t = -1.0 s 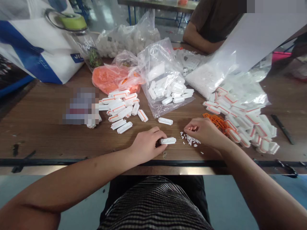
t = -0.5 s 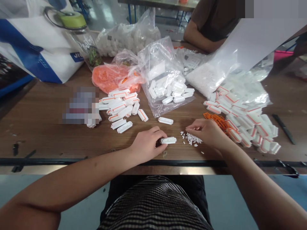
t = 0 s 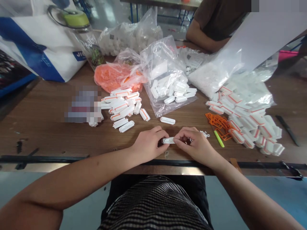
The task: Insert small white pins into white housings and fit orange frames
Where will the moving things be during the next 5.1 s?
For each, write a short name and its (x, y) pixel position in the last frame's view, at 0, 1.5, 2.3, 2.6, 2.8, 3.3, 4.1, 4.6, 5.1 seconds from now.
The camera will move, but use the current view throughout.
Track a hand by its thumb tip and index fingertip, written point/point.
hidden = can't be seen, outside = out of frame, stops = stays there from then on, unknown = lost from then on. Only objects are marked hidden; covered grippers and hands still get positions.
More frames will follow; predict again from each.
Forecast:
small white pin: hidden hidden hidden hidden (186, 130) (173, 138) hidden hidden hidden
right hand: (175, 140)/(177, 145) (190, 129)/(189, 133) (190, 128)/(188, 132) (188, 129)/(186, 133) (189, 128)/(188, 133) (175, 137)/(176, 142) (177, 139)/(175, 141) (188, 130)/(187, 133) (187, 130)/(189, 136)

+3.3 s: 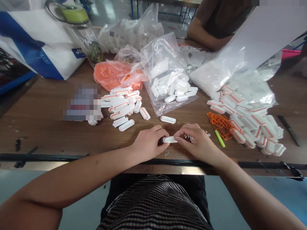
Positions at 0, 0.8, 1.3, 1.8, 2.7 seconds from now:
right hand: (175, 137)/(176, 141) (178, 138)/(175, 141) (189, 129)/(187, 133) (188, 129)/(190, 135) (185, 131)/(186, 135)

